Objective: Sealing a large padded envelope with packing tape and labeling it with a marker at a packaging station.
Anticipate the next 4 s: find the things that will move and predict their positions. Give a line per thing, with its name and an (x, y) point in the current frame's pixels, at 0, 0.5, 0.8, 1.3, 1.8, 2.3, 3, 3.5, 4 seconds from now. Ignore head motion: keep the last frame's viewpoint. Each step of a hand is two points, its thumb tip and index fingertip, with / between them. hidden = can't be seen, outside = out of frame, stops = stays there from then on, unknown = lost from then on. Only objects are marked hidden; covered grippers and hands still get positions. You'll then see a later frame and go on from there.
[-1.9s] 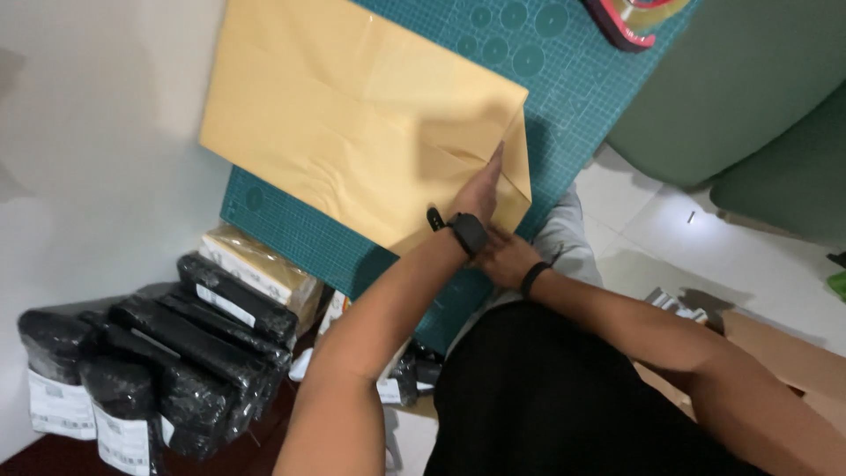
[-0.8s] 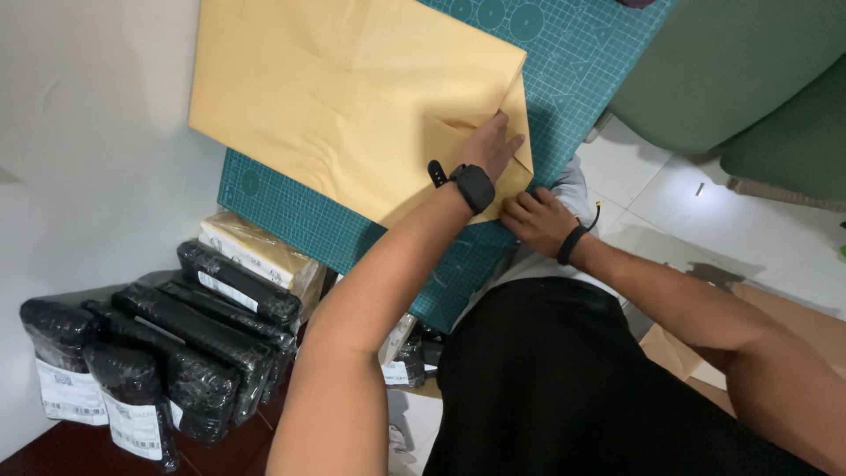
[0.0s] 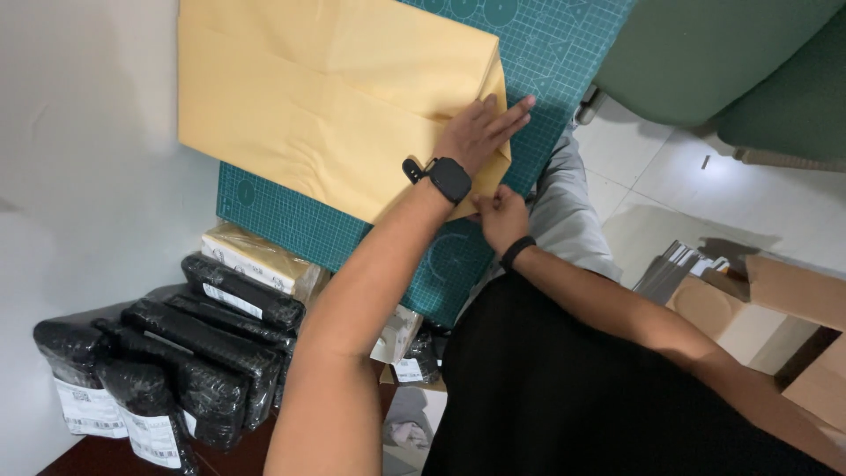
yellow padded envelope package: (338, 95) (335, 95) (328, 94) (325, 93) (327, 93) (323, 93) (320, 77) (319, 79) (343, 107)
left hand: (487, 142)/(529, 117) (477, 154)/(503, 140) (478, 149)/(473, 149) (484, 125)/(479, 103) (460, 144)/(482, 125) (455, 161)/(461, 144) (454, 147)/(460, 133) (453, 146)/(460, 134) (461, 218)/(474, 205)
right hand: (476, 196)/(479, 199) (462, 201)/(452, 200) (442, 205)/(439, 202) (420, 221)/(422, 225) (419, 224)/(430, 198) (505, 154)/(494, 148) (513, 40)/(513, 13) (471, 59)/(463, 30) (503, 138)/(499, 121)

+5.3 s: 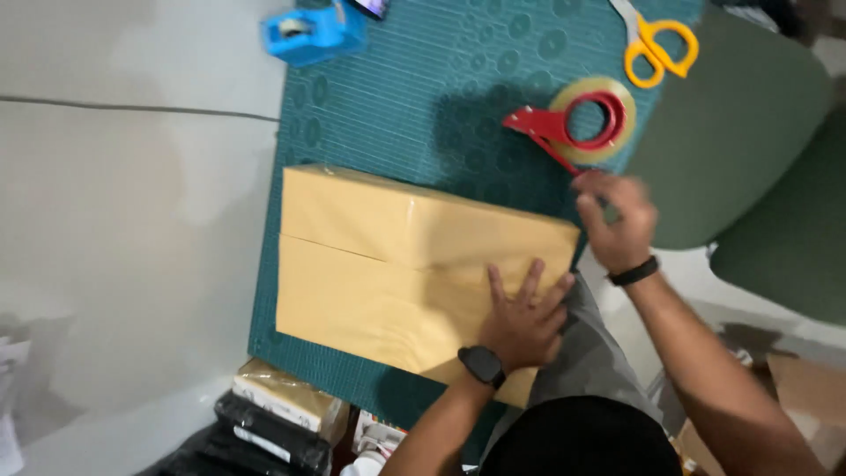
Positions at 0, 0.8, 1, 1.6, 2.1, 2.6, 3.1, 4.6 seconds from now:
yellow padded envelope package: (420, 278) (416, 260) (418, 256) (411, 247) (416, 264) (412, 256) (406, 265) (420, 271)
red packing tape dispenser: (579, 124) (654, 193) (643, 212) (642, 197) (622, 275) (562, 370) (549, 398) (604, 457)
left hand: (557, 319)/(562, 303) (559, 320)/(562, 295) (553, 321)/(561, 297) (551, 314)/(557, 300) (556, 321)/(556, 301) (547, 315)/(575, 304) (545, 318)/(545, 318) (520, 382)/(564, 395)
right hand: (575, 192)/(575, 176) (680, 177)/(637, 142) (660, 194)/(613, 173) (636, 192)/(587, 191) (643, 273)/(620, 233) (576, 375)/(567, 337) (564, 404)/(553, 362) outside/(608, 426)

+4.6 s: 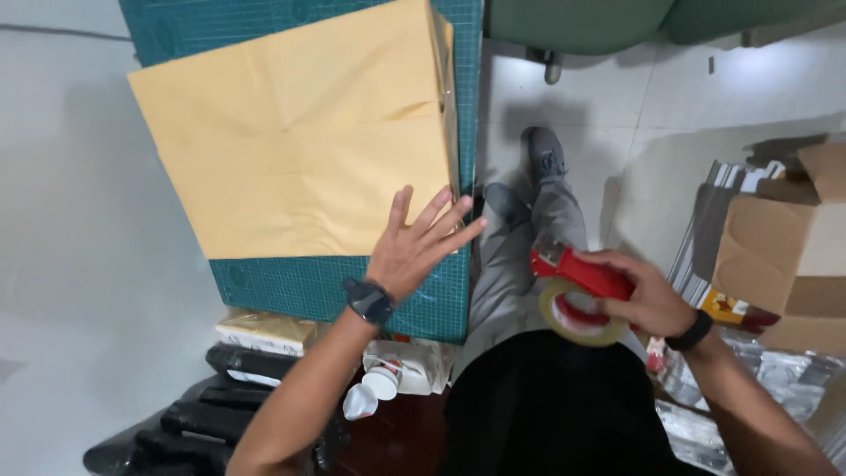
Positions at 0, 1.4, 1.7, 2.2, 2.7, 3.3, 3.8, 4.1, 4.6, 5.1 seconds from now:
red packing tape dispenser: (582, 291) outside outside (509, 82) (495, 231) (481, 312) (565, 300) (560, 308) (534, 268) (435, 311)
left hand: (443, 225)/(485, 216) outside outside outside (452, 37)/(453, 2) (486, 259)/(453, 244) (494, 259)/(477, 225) (492, 276)/(500, 270) (459, 229)/(469, 236) (273, 278)/(287, 283)
right hand: (591, 310)/(575, 253) (573, 43)/outside outside (521, 75)/(498, 36) (511, 231)/(484, 193) (475, 292)/(462, 278) (573, 340)/(557, 284) (596, 334)/(557, 297) (581, 297)/(534, 256) (478, 339)/(419, 295)

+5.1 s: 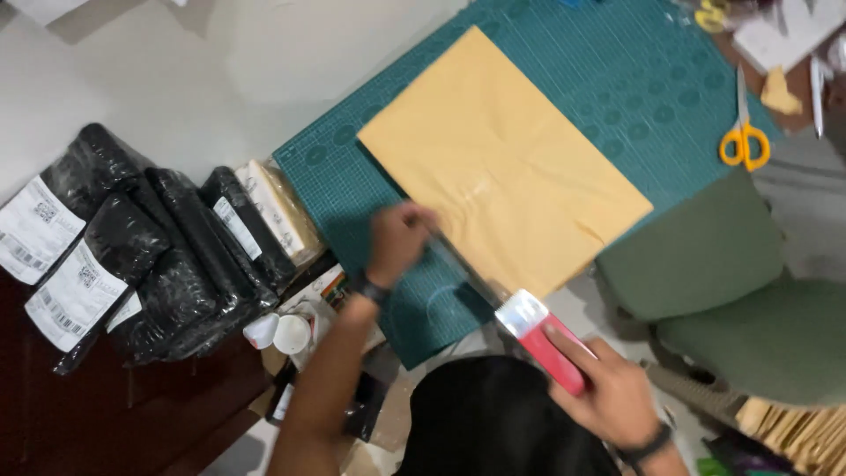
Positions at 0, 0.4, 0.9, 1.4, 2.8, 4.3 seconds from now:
yellow padded envelope package: (502, 165) (502, 165) (502, 165) (491, 172) (502, 165) (487, 130)
red packing tape dispenser: (545, 344) (524, 161) (526, 135) (519, 155) (654, 299) (549, 196)
left hand: (438, 216)/(437, 228) (407, 38)/(406, 54) (442, 79)/(430, 80) (466, 84)/(459, 54) (608, 238)/(623, 216) (416, 42)/(419, 57)
right hand: (552, 382)/(552, 328) (512, 198)/(510, 124) (511, 150)/(512, 100) (511, 163)/(516, 139) (658, 308)/(649, 284) (550, 216)/(551, 164)

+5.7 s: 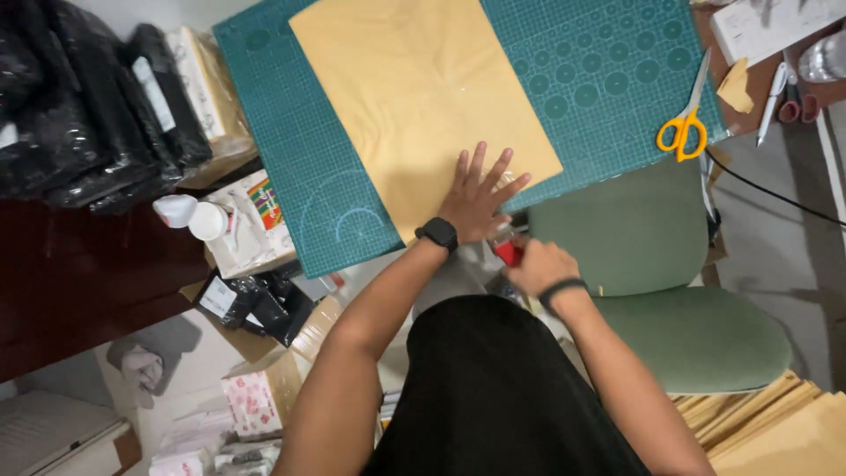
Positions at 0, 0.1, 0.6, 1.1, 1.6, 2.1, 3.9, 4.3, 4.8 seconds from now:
yellow padded envelope package: (423, 99) (425, 97) (427, 96) (427, 96) (431, 104) (420, 127) hidden (419, 159) (419, 159)
red packing tape dispenser: (510, 251) (510, 261) (557, 299) (601, 211) (595, 110) stops
black marker pen: hidden hidden hidden hidden hidden hidden outside (577, 178) (638, 384)
left hand: (509, 216)/(529, 176) (504, 214)/(531, 179) (509, 223)/(534, 215) (529, 247)/(536, 238) (301, 20)/(304, 14) (272, 90)/(280, 103) unknown
right hand: (500, 268)/(518, 256) (495, 255)/(509, 241) (545, 282)/(554, 269) (603, 213)/(626, 198) (576, 165)/(600, 147) (497, 153)/(517, 156) outside/(648, 12) (532, 237)/(524, 237) (537, 305)/(555, 311)

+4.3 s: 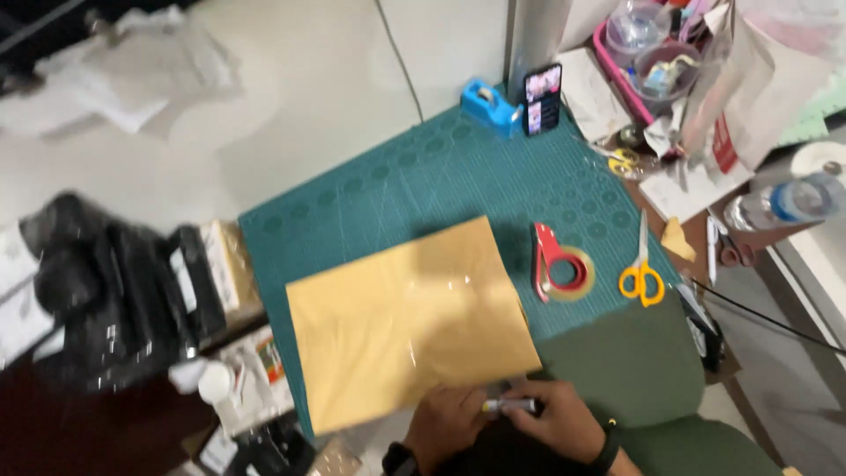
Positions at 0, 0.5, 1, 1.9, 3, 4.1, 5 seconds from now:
black marker pen: (510, 405) outside (503, 324) (483, 322) (493, 313) (491, 341) (502, 333)
left hand: (487, 405)/(477, 409) outside outside/(363, 442) outside/(317, 443) outside/(321, 464) outside/(338, 464) outside/(340, 467)
right hand: (508, 407)/(502, 406) outside (478, 324)/(487, 322) (465, 317)/(474, 319) (473, 311)/(485, 316) (470, 338)/(480, 341) (481, 326)/(491, 330)

